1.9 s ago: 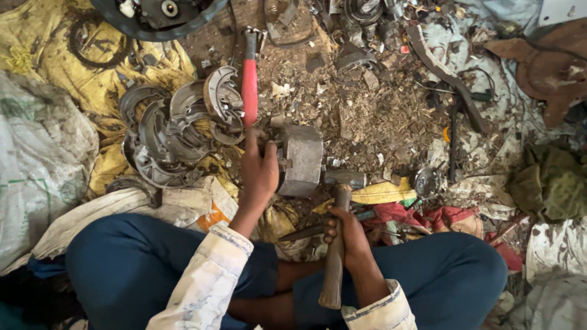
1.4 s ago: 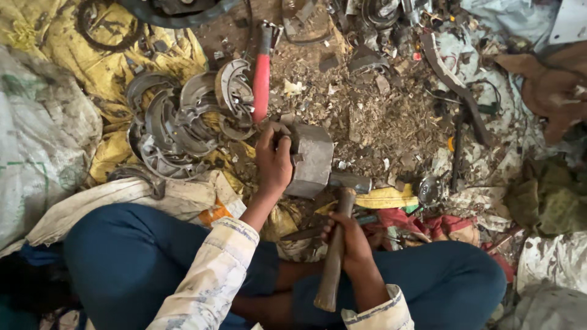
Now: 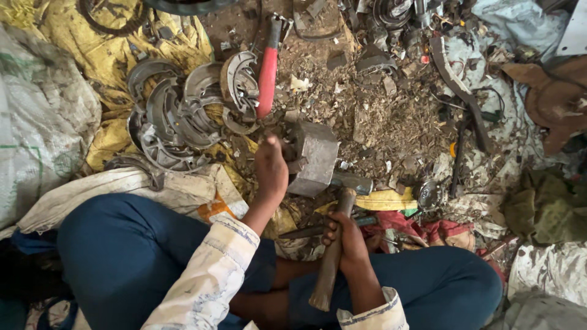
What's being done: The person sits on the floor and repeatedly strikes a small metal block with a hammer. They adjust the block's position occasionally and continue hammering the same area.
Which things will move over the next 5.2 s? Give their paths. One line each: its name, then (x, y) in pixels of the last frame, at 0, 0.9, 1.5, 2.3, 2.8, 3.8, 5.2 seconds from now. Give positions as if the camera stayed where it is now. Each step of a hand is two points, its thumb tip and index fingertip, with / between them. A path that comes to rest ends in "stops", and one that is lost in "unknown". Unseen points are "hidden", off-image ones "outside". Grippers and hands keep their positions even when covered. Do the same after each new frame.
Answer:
wooden-handled hammer: (341, 220) (332, 220) (333, 219) (350, 216) (362, 212) (344, 223) (383, 222)
grey faceted metal block: (313, 159) (304, 159) (304, 159) (322, 157) (325, 158) (325, 155) (325, 160)
left hand: (278, 136)/(278, 154) (281, 146)/(280, 132) (278, 148)/(278, 151) (302, 159)/(299, 158) (303, 160)/(304, 162) (304, 164)/(303, 177) (300, 160)/(298, 161)
right hand: (334, 214)/(334, 215) (325, 215)/(327, 216) (327, 215)/(327, 217) (328, 227)/(340, 208) (341, 223)/(356, 203) (338, 237)/(349, 223) (357, 234)/(365, 228)

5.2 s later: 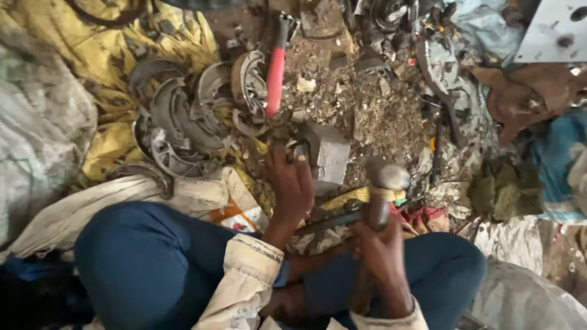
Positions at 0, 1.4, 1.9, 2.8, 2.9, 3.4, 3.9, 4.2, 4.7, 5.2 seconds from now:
wooden-handled hammer: (377, 213) (343, 219) (347, 222) (418, 225) (454, 236) (397, 214) (341, 220) (393, 229) (400, 234) (393, 230)
right hand: (354, 225)/(360, 219) (326, 232)/(331, 235) (327, 234)/(332, 228) (372, 229)/(379, 217) (378, 231)/(391, 214) (367, 233)/(373, 224) (328, 234)/(333, 228) (356, 236)/(362, 222) (362, 241)/(367, 237) (361, 242)/(367, 237)

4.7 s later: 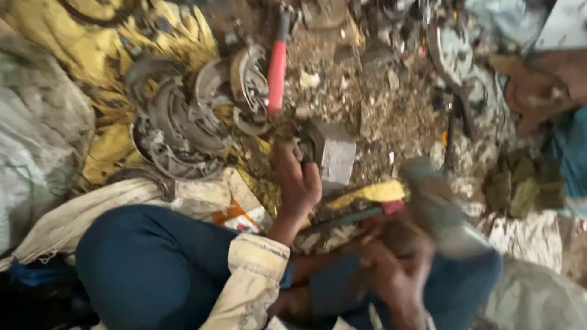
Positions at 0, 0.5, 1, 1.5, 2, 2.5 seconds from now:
wooden-handled hammer: (409, 235) (402, 230) (376, 222) (378, 219) (356, 218) (390, 200)
left hand: (305, 164)/(300, 154) (304, 164)/(299, 157) (305, 162)/(299, 152) (306, 162)/(300, 151) (303, 161)/(296, 153) (291, 160)/(294, 152)
right hand: (369, 242)/(374, 238) (369, 242)/(375, 237) (353, 239)/(357, 238) (357, 235)/(363, 233) (340, 235)/(344, 238) (380, 225)/(384, 224)

